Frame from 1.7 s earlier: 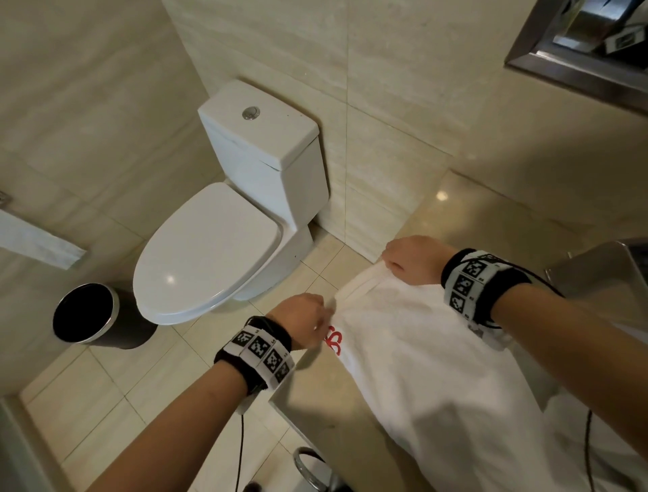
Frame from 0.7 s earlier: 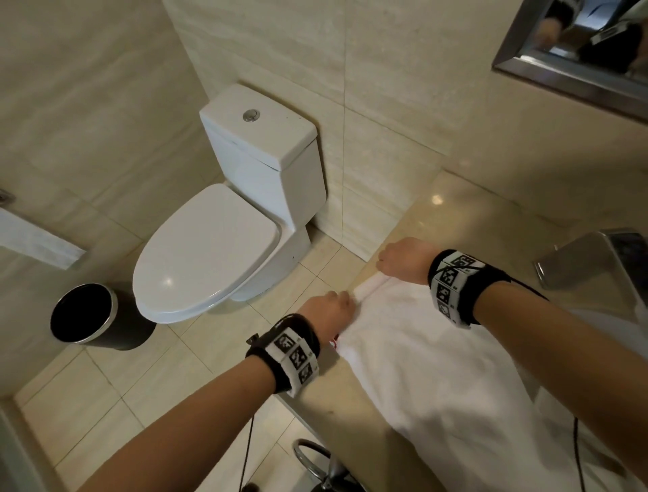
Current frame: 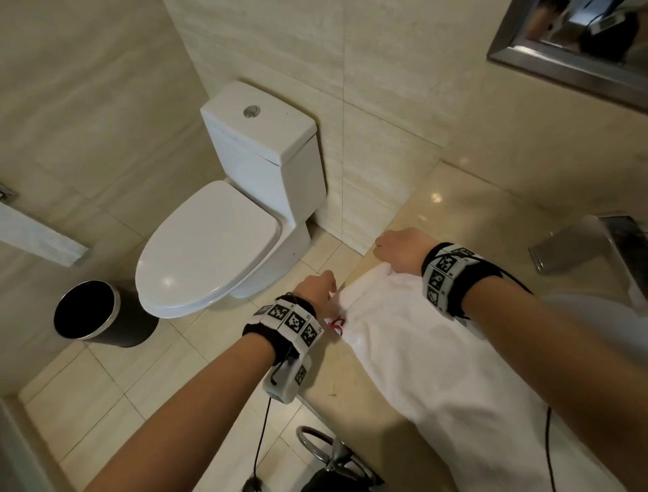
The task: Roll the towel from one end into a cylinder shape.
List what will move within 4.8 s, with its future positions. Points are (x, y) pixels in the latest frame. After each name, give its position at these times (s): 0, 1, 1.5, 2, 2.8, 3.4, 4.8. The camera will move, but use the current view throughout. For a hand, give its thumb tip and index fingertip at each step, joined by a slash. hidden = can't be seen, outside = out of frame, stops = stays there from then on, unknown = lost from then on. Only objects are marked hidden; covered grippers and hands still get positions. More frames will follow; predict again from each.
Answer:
white towel with red logo: (446, 373) (455, 383) (458, 395) (461, 395) (473, 411) (472, 409) (491, 441)
left hand: (337, 302)/(333, 287) (345, 365)/(346, 336) (346, 316)/(345, 310) (349, 330)/(354, 317) (364, 321)/(367, 308) (378, 346)/(387, 318) (396, 361)/(392, 345)
right hand: (392, 261)/(387, 255) (412, 259)/(395, 254) (408, 258)/(390, 257) (411, 265)/(403, 262) (426, 276)/(422, 275) (432, 284)/(422, 280) (436, 300)/(423, 297)

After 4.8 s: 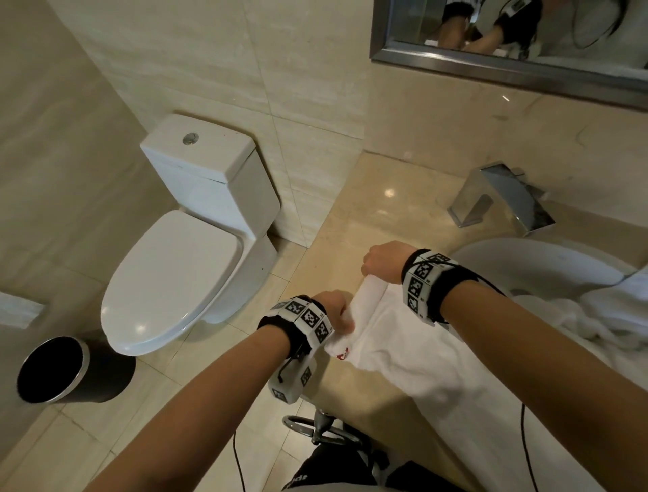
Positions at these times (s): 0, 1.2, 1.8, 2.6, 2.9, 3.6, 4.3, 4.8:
white towel with red logo: (440, 370) (455, 375) (451, 388) (438, 367) (431, 359) (409, 344) (410, 345) (416, 349)
left hand: (351, 323)/(347, 313) (369, 326)/(361, 307) (368, 332)/(354, 314) (359, 298)/(354, 309) (361, 312)/(357, 309) (329, 297)/(318, 286) (330, 315)/(325, 286) (340, 313)/(335, 296)
right hand: (376, 265)/(368, 267) (403, 279)/(392, 277) (400, 280)/(381, 276) (422, 261)/(425, 246) (445, 254)/(436, 248) (383, 253)/(356, 227) (390, 259)/(362, 245) (392, 268)/(372, 255)

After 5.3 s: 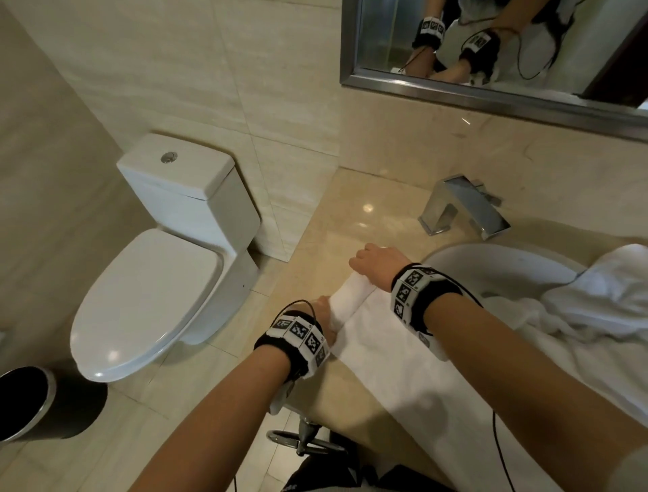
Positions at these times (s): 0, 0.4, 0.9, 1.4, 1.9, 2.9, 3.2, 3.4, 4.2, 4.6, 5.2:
white towel with red logo: (400, 355) (408, 364) (401, 361) (403, 360) (404, 361) (413, 366) (384, 346) (374, 340) (366, 348) stops
left hand: (334, 336)/(324, 312) (348, 326)/(334, 304) (334, 328)/(326, 310) (348, 321)/(333, 299) (343, 327)/(332, 303) (357, 343)/(346, 327) (315, 332)/(301, 316) (306, 332)/(293, 315) (309, 339)/(295, 312) (306, 339)/(293, 314) (316, 337)/(301, 306)
right hand: (372, 263)/(357, 261) (391, 279)/(375, 275) (381, 269)/(364, 266) (384, 276)/(373, 275) (393, 280)/(373, 271) (408, 281)/(386, 265) (413, 264)/(399, 250) (381, 257)/(370, 245) (356, 257)/(360, 253) (354, 255)/(357, 257) (357, 248)/(357, 254)

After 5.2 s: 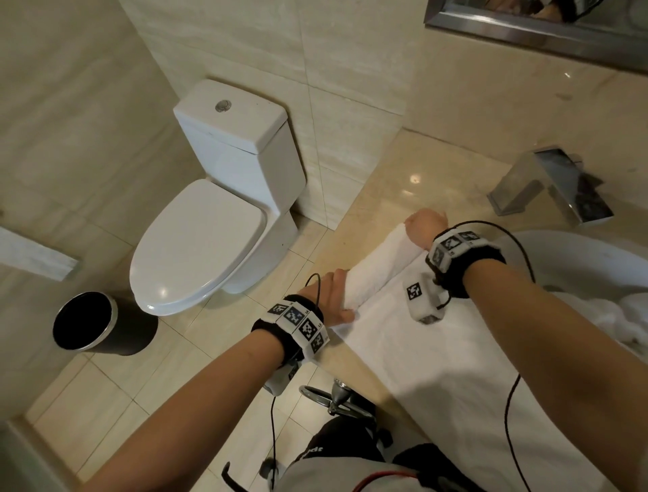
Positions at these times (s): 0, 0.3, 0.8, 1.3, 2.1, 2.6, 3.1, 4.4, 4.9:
white towel with red logo: (407, 325) (408, 321) (417, 336) (414, 341) (399, 331) (403, 322) (408, 319) (410, 337) (403, 326)
left hand: (360, 307)/(347, 273) (354, 295)/(347, 275) (360, 298)/(350, 283) (359, 320)/(345, 289) (343, 293)/(323, 271) (333, 284)/(319, 278) (334, 281)/(319, 275) (353, 338)/(342, 309) (336, 292)/(325, 263)
right hand: (413, 220)/(411, 227) (405, 231)/(388, 217) (414, 259)/(395, 258) (420, 260)/(417, 246) (388, 313)/(361, 292) (435, 292)/(445, 280) (469, 280)/(470, 289) (403, 284)/(386, 282) (421, 264)/(398, 237)

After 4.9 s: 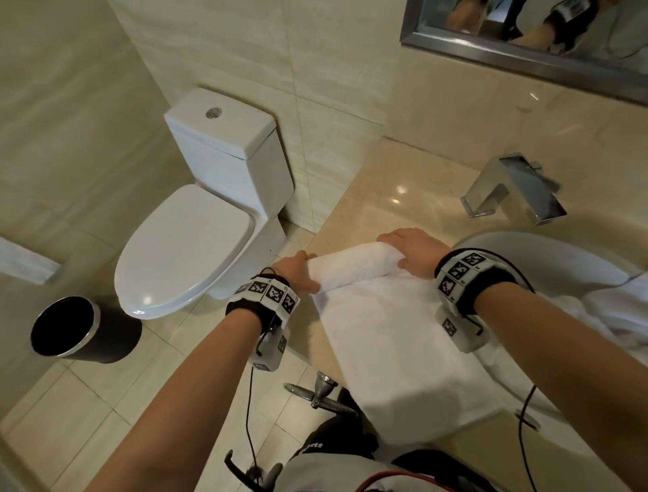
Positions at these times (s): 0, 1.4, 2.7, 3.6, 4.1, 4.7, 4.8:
white towel with red logo: (383, 320) (389, 319) (387, 323) (397, 343) (397, 347) (372, 307) (370, 302)
left hand: (319, 288)/(310, 260) (318, 293)/(316, 272) (325, 285)/(320, 267) (327, 297)/(336, 302) (337, 328)/(326, 307) (310, 284)/(304, 274) (308, 278)/(302, 269)
right hand: (399, 261)/(378, 236) (432, 244)/(434, 246) (448, 263)/(447, 268) (437, 297)/(435, 286) (442, 320)/(435, 295) (415, 284)/(408, 255) (413, 277)/(405, 251)

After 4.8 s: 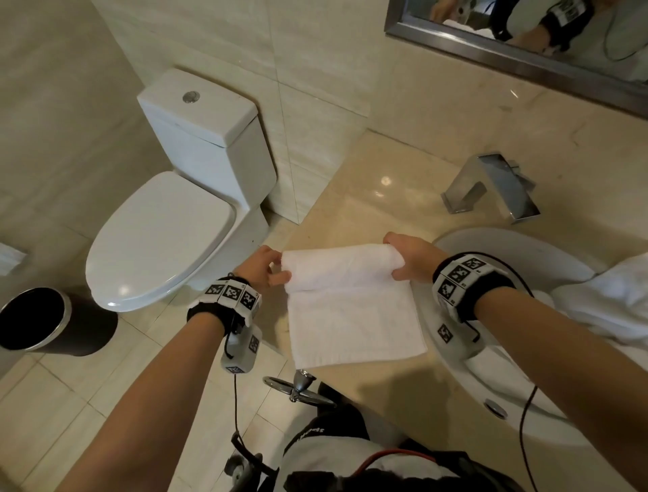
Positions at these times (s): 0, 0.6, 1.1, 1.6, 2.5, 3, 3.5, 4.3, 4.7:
white towel with red logo: (349, 297) (353, 299) (355, 311) (355, 319) (349, 298) (347, 297) (350, 303) (359, 329) (357, 304)
left hand: (288, 273)/(282, 263) (292, 287)/(287, 268) (291, 305)/(287, 278) (288, 310)/(281, 297) (300, 307)/(284, 269) (293, 312)/(280, 287) (277, 297)/(283, 286) (323, 355)/(318, 303) (327, 333)/(307, 289)
right hand: (392, 272)/(385, 246) (417, 290)/(392, 260) (429, 274)/(419, 272) (416, 291)/(420, 292) (401, 298)/(403, 258) (368, 301)/(354, 257) (379, 316)/(357, 269) (405, 359)/(388, 312) (404, 315)/(394, 262)

